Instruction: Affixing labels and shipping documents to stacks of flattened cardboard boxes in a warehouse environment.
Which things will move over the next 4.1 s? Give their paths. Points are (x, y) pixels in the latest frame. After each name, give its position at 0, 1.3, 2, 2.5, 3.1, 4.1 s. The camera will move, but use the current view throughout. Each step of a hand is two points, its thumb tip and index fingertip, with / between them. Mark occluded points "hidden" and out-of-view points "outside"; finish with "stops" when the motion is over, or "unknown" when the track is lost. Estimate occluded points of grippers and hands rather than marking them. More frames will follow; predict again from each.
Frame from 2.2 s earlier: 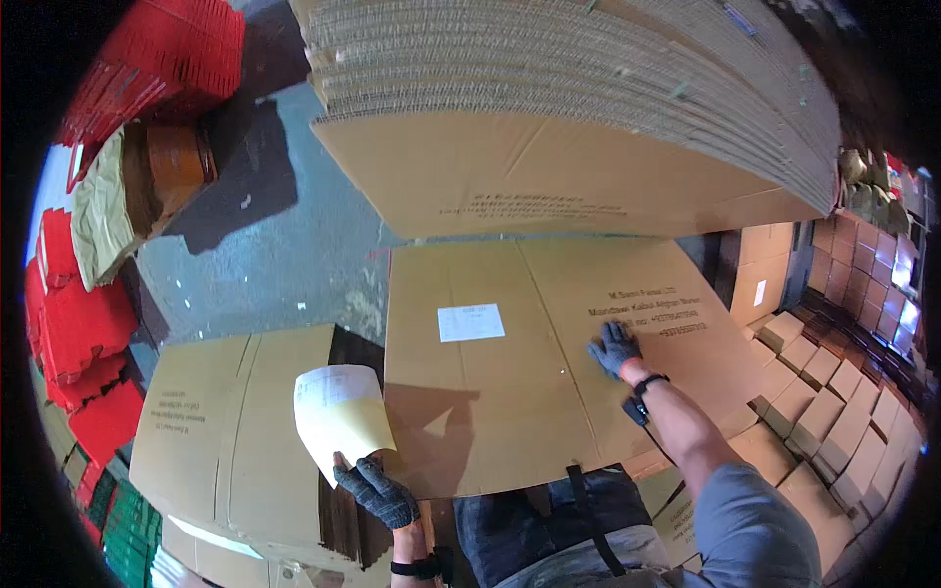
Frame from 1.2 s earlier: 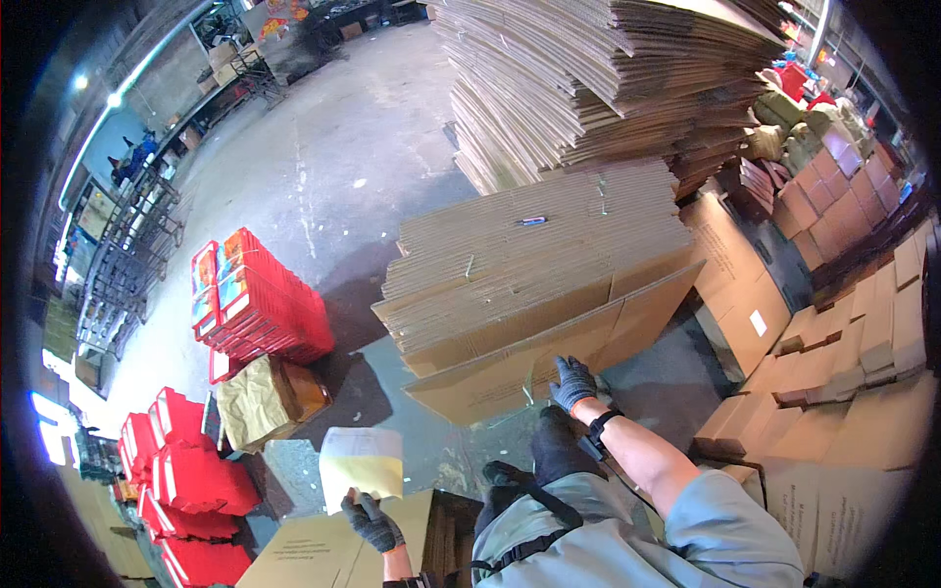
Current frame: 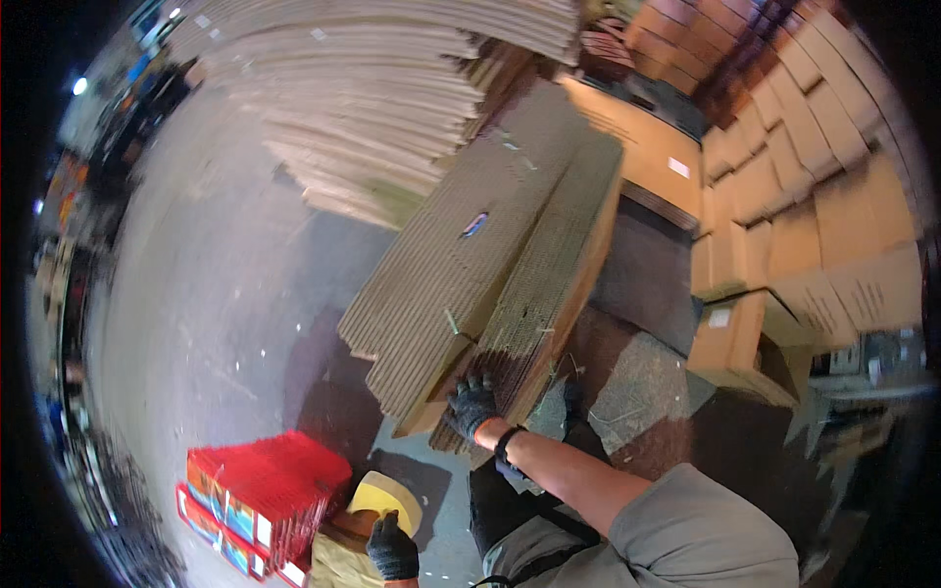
yellow label backing sheet: (387, 500) (606, 490) (606, 306) (549, 266) (638, 231) (768, 214)
bundle of flattened cardboard boxes: (547, 287) (613, 323) (586, 352) (603, 366) (618, 358) (615, 364)
flattened cardboard box: hidden hidden (614, 341) (616, 341) (630, 344) (635, 351)
left hand: (399, 526)/(394, 516) (619, 479)/(617, 473) (594, 271)/(596, 278) (557, 225)/(556, 229) (642, 191)/(635, 189) (768, 193)/(771, 188)
right hand: (447, 416)/(452, 396) (678, 439)/(684, 440) (654, 396)/(659, 373) (654, 307)/(656, 293) (672, 301)/(677, 279) (767, 239)/(765, 234)

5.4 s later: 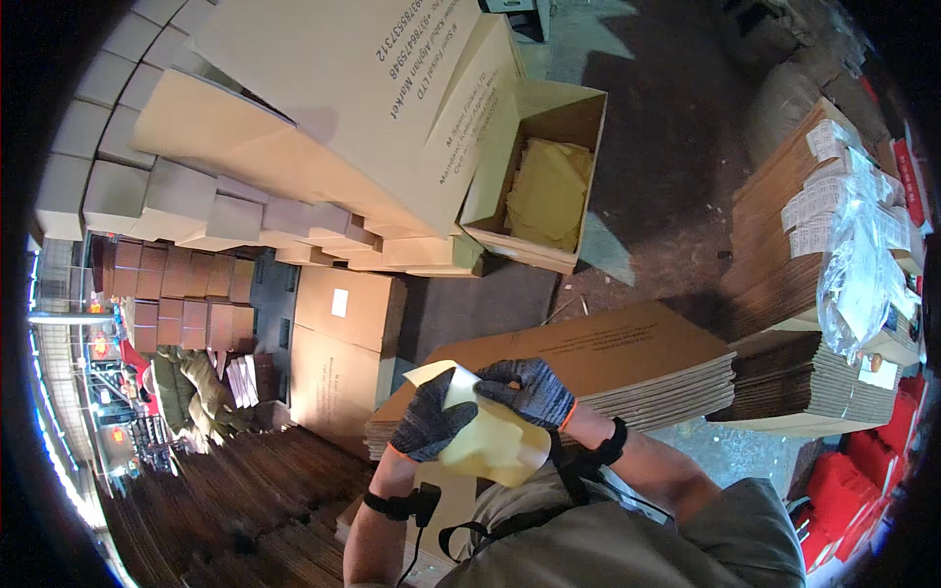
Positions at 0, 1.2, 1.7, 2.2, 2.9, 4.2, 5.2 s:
yellow label backing sheet: (482, 429) (384, 403) (416, 429) (453, 436) (443, 447) (431, 443) (411, 422)
white shipping label: hidden (346, 309) (349, 352) (458, 349) (436, 369) (437, 368) hidden
white shipping label: hidden hidden hidden (458, 408) (445, 426) (441, 421) (429, 422)
left hand: (477, 406)/(469, 387) (406, 390)/(403, 370) (402, 394)/(405, 390) (421, 452)/(421, 448) (422, 464)/(422, 463) (407, 455)/(408, 453) (385, 430)/(406, 417)
right hand: (479, 392)/(478, 379) (431, 346)/(429, 341) (416, 360)/(433, 347) (484, 362)/(495, 361) (469, 377)/(481, 374) (515, 438)/(519, 408) (428, 398)/(421, 374)

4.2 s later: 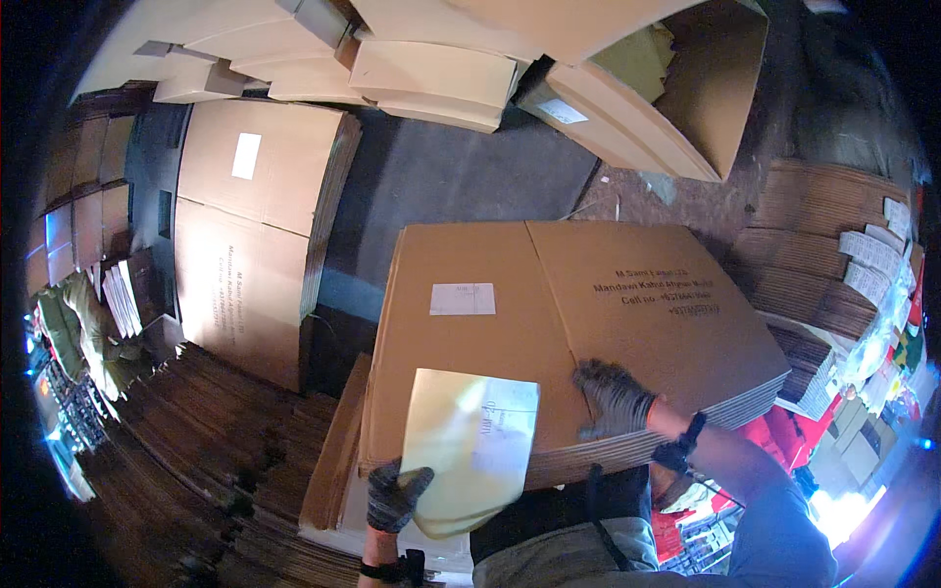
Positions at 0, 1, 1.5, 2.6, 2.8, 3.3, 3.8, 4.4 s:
yellow label backing sheet: (468, 445) (516, 491) (511, 481) (416, 437) (420, 435) (424, 430) (416, 427) (708, 231)
flattened cardboard box: hidden (557, 336) (557, 336) (557, 336) (557, 336) (557, 336) (557, 336) (607, 323)
white shipping label: (507, 426) (557, 487) (567, 471) (461, 293) (466, 293) (475, 291) (467, 295) (467, 295)
left hand: (432, 475)/(428, 465) (444, 503)/(457, 445) (454, 473)/(467, 438) (386, 471)/(377, 464) (385, 472)/(375, 464) (386, 473)/(374, 462) (371, 444)/(367, 433) (701, 228)/(680, 186)
right hand: (584, 419)/(583, 368) (579, 461)/(543, 395) (567, 434)/(557, 408) (470, 295)/(491, 270) (471, 295)/(493, 266) (448, 303)/(462, 271) (575, 392)/(583, 346) (564, 430)/(567, 407)

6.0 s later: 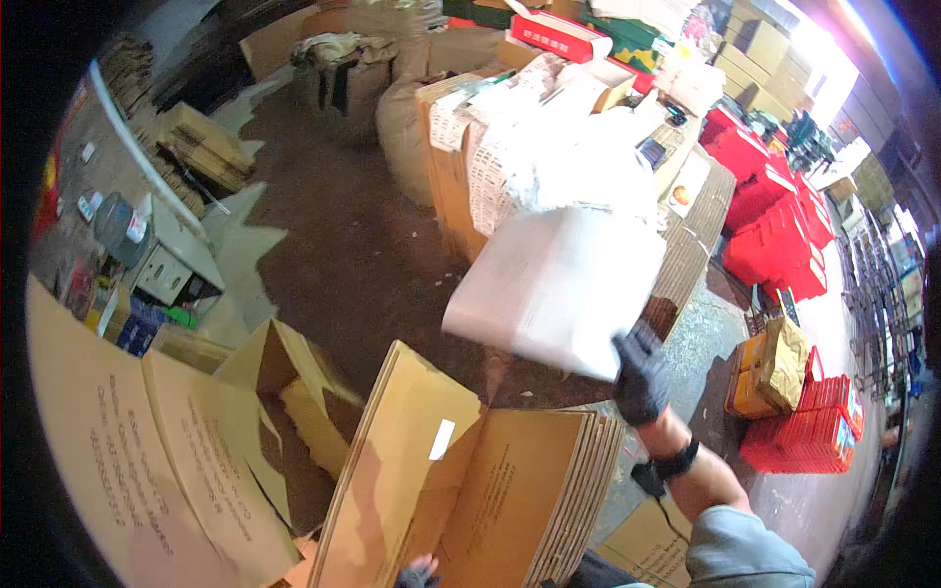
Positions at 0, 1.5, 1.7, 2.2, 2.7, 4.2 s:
yellow label backing sheet: (559, 290) outside outside outside outside outside
left hand: (418, 575)/(423, 562) outside outside outside outside outside
right hand: (612, 354)/(610, 338) (397, 579)/(400, 581) outside outside (457, 586)/(461, 579) (512, 583)/(494, 560)

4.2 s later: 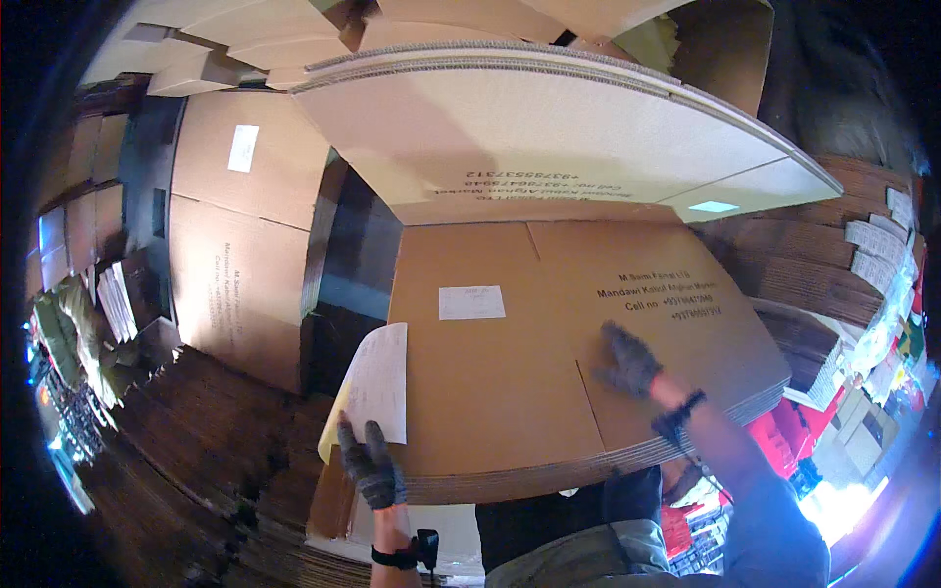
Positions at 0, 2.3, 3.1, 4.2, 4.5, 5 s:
flattened cardboard box: hidden (561, 341) (561, 341) (568, 317) (585, 217) (555, 151)
yellow label backing sheet: (370, 390) (347, 403) (353, 392) (312, 359) (299, 390) (454, 415)
white shipping label: hidden (487, 299) (470, 316) (472, 286) hidden hidden
left hand: (367, 431)/(338, 418) (374, 450)/(343, 441) (372, 458)/(348, 445) (284, 422)/(285, 416) (289, 514)/(274, 514) (384, 494)/(292, 460)
right hand: (595, 374)/(605, 330) (477, 283)/(487, 278) (459, 307)/(475, 280) (582, 432)/(572, 401) (531, 400)/(532, 309) (495, 367)/(494, 357)

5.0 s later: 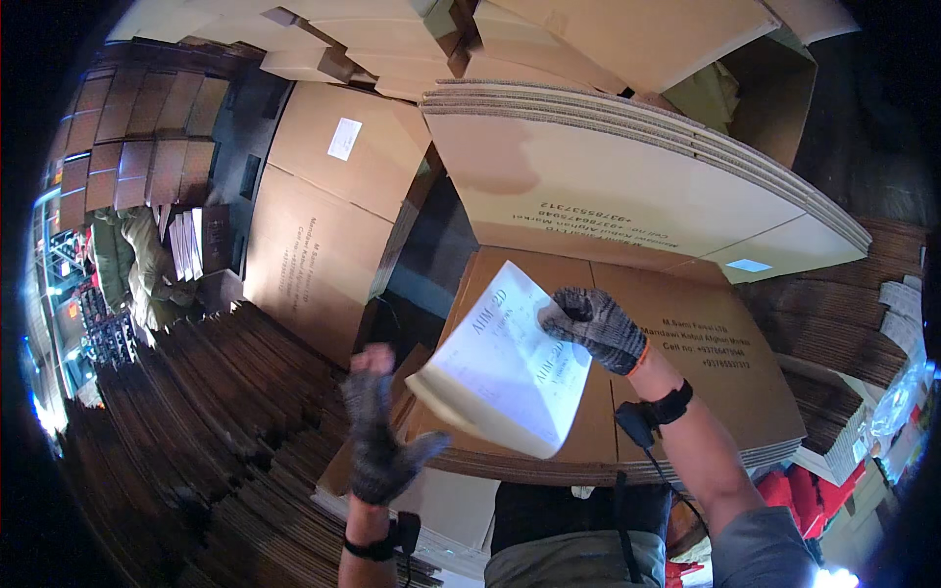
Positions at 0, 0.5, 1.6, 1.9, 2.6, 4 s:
yellow label backing sheet: (503, 365) (512, 388) (503, 385) (501, 413) (500, 441) (496, 441)
white shipping label: hidden hidden (481, 320) (516, 364) (531, 316) (543, 314)
left hand: (426, 416)/(365, 357) (502, 379)/(499, 365) (485, 364)/(496, 363) (498, 406)/(500, 397) (478, 469)/(471, 457) (476, 462)/(468, 440)
right hand: (544, 330)/(545, 325) (504, 395)/(510, 332) (505, 401)/(496, 361) (524, 352)/(530, 335) (539, 318)/(552, 317) (613, 337)/(632, 320)

